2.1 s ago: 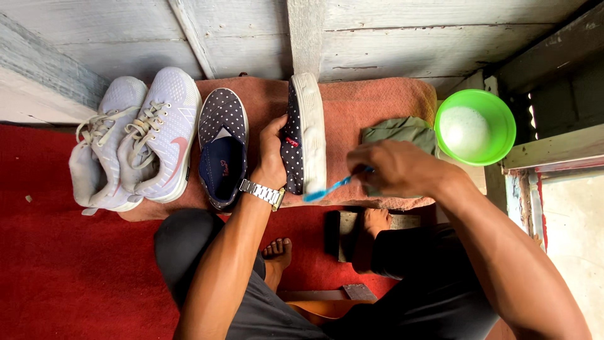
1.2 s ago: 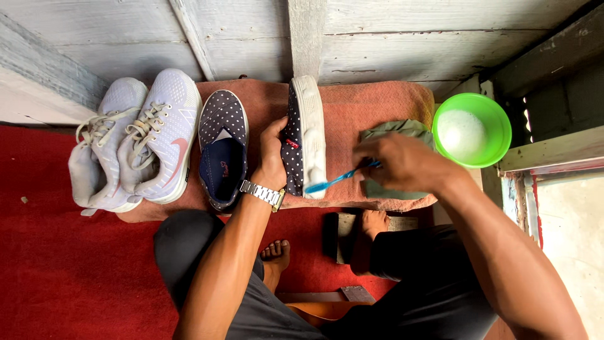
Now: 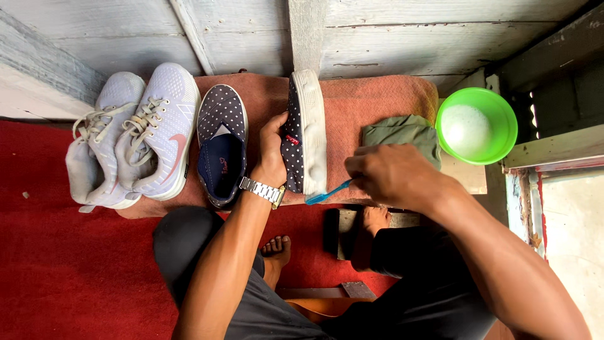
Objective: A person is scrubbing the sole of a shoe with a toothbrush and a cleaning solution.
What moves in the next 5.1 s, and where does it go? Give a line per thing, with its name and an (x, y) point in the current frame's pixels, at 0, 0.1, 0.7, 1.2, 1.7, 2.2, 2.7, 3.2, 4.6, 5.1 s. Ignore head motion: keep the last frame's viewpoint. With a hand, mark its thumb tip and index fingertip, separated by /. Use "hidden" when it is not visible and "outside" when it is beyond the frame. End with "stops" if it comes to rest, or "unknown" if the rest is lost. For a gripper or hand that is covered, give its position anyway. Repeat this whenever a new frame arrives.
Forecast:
blue toothbrush: (339, 188) (339, 187) (346, 204) (341, 175) (342, 176) (344, 150) (350, 139) (350, 148) (354, 112) (353, 127)
navy polka-dot slip-on shoe: (304, 134) (303, 134) (304, 134) (304, 135) (303, 135) (307, 149) (309, 151) (311, 155) stops
left hand: (291, 113)/(297, 112) (291, 113)/(297, 112) (292, 115)/(297, 114) (294, 115)/(298, 113) (293, 115)/(298, 113) (296, 126)/(302, 124) (303, 131)/(309, 128) (306, 128)/(313, 132) (295, 126)/(290, 126) (295, 129)/(292, 126)
right hand: (356, 183)/(358, 181) (355, 181)/(357, 180) (362, 202)/(367, 198) (361, 174)/(364, 178) (363, 171)/(351, 174) (368, 149)/(355, 148) (372, 141)/(364, 141) (373, 145)/(366, 145) (380, 120)/(373, 121) (379, 132)/(375, 133)

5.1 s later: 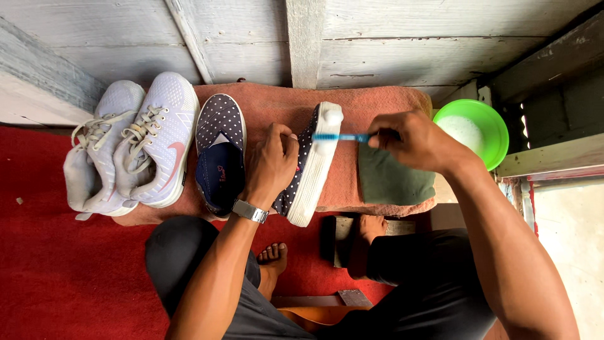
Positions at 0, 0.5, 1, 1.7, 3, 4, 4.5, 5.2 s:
blue toothbrush: (349, 137) (350, 128) (353, 114) (350, 109) (359, 109) (356, 104) (352, 112) (373, 117)
right hand: (375, 142)/(370, 142) (380, 135)/(373, 137) (380, 123)/(371, 123) (376, 114)/(372, 120) (385, 123)/(382, 133) (379, 113)/(375, 115) (382, 118)/(370, 117) (391, 122)/(385, 123)

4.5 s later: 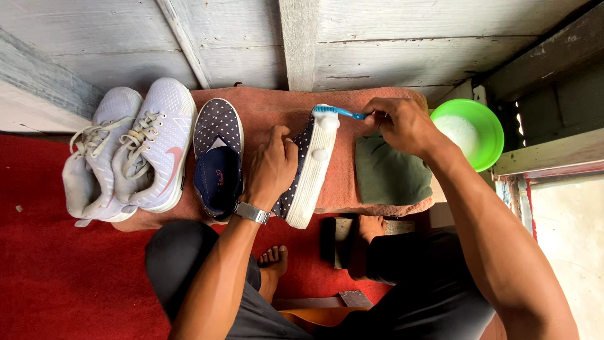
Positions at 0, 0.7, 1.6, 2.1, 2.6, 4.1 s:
blue toothbrush: (348, 113) (368, 118) (352, 123) (352, 116) stops
right hand: (378, 118)/(366, 118) (386, 122)/(380, 123) (371, 124)/(369, 123) (375, 120)/(371, 120) stops

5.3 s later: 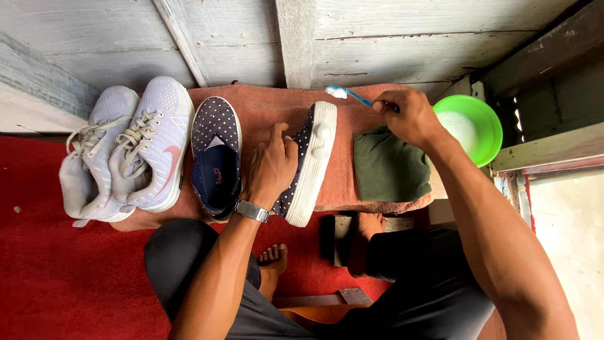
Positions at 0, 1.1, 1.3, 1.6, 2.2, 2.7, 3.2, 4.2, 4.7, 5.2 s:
blue toothbrush: (359, 98) (350, 109) (347, 109) (357, 102) (351, 112) (349, 110) (346, 106) (340, 108) (335, 125) (337, 112)
left hand: (288, 139)/(287, 129) (288, 139)/(288, 130) (286, 139)/(287, 131) (285, 138)/(287, 129) (292, 137)/(297, 129) (294, 138)/(299, 128) (293, 132)/(295, 119) (284, 129)/(282, 127) (277, 128)/(270, 118) (278, 127)/(271, 118)
right hand: (381, 107)/(376, 109) (371, 113)/(372, 119) (367, 116)/(367, 122) (378, 114)/(377, 124) (372, 122)/(374, 128) (376, 114)/(373, 119) (364, 106)/(369, 117) (360, 107)/(365, 113) (352, 121)/(356, 126) (357, 112)/(363, 118)

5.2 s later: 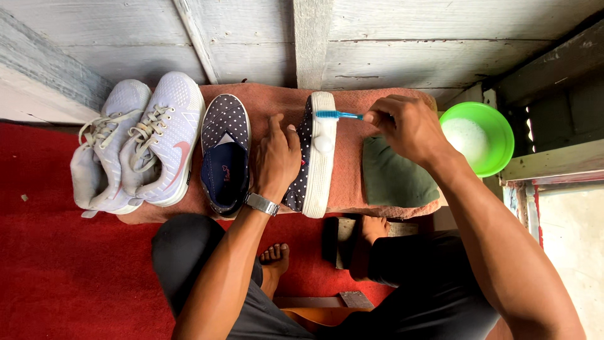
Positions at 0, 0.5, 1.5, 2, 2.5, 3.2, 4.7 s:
blue toothbrush: (349, 115) (344, 138) (346, 145) (350, 132) (348, 146) (343, 155) (346, 158)
right hand: (370, 116)/(375, 122) (363, 132)/(365, 135) (365, 141)/(366, 144) (370, 128)/(373, 135) (365, 143)/(363, 146) (361, 151)/(360, 151) (362, 157)/(358, 156)

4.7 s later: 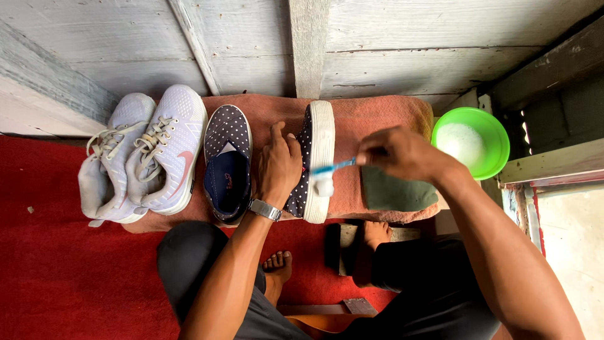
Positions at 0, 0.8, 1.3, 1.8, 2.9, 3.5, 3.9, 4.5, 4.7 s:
blue toothbrush: (344, 163) (354, 138) (364, 164) (352, 157) (348, 178) (349, 154) (350, 157) (343, 179) (350, 149)
right hand: (360, 162)/(356, 161) (377, 140)/(376, 140) (385, 160)/(384, 160) (374, 155)/(371, 156) (365, 171)/(358, 176) (371, 159)/(367, 160) (372, 162)/(364, 162) (364, 172)/(357, 180) (371, 161)/(365, 161)

